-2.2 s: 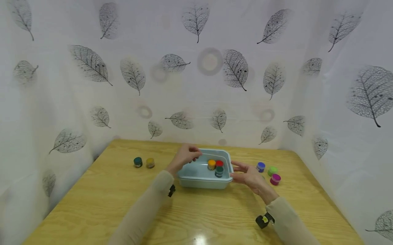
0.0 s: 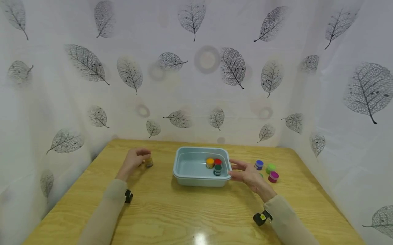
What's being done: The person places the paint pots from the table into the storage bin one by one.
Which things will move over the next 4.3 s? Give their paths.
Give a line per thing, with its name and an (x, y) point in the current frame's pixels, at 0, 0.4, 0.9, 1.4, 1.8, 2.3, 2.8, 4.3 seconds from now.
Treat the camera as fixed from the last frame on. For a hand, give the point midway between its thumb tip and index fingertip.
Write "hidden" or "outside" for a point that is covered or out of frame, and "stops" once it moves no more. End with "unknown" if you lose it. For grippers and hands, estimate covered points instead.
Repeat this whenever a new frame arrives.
ochre yellow paint pot: (149, 162) (149, 162) (151, 165) (153, 165) (155, 161) (159, 152) (168, 148) (199, 162)
left hand: (149, 154) (150, 157) (153, 161) (154, 164) (156, 160) (161, 151) (170, 148) (201, 162)

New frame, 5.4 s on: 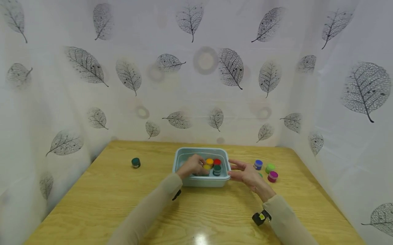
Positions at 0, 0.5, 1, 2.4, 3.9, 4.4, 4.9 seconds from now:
left hand: (207, 171) (207, 171) (206, 170) (198, 154) (153, 155) (138, 154) (134, 157)

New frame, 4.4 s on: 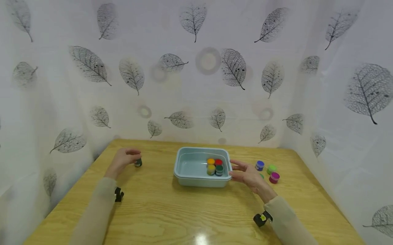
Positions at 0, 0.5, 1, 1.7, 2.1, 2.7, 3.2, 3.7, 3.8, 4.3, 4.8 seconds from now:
dark green paint pot: (138, 162) (138, 162) (138, 161) (142, 159) (148, 155) (159, 153) (169, 152) (177, 152) (178, 151) (187, 151) (197, 155)
left hand: (140, 153) (136, 156) (138, 160) (143, 158) (148, 154) (159, 152) (169, 152) (179, 151) (180, 151) (189, 151) (199, 155)

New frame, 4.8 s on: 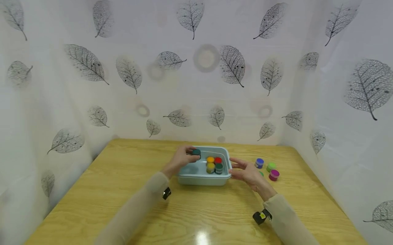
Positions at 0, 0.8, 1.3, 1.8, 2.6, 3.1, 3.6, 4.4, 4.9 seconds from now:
dark green paint pot: (196, 154) (202, 159) stops
left hand: (198, 154) (204, 160) (202, 162) (202, 164) (201, 161) (201, 157) (198, 150) (184, 153) (178, 159)
right hand: (229, 165) (230, 165) (230, 165) (230, 165) (229, 165) (230, 165) (229, 165) (238, 164) (252, 164)

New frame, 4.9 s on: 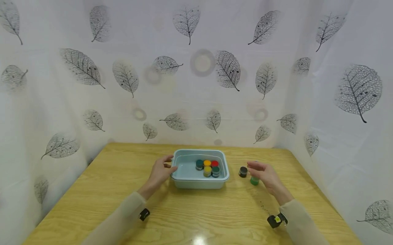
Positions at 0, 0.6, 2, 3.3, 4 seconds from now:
bright green paint pot: (254, 180) (254, 180) (249, 177) (229, 165) (211, 165)
right hand: (248, 166) (253, 172) (247, 176) (227, 164) (208, 165)

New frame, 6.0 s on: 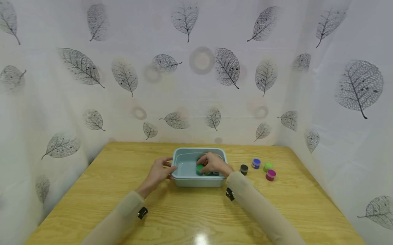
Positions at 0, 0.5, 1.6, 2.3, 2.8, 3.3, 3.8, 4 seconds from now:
black paint pot: (244, 169) (244, 169) (244, 169) (244, 169) (242, 170) (241, 170) (238, 167) (235, 166)
right hand: (198, 169) (200, 166) (224, 155) (240, 161) (240, 168) (240, 170) (237, 167) (234, 165)

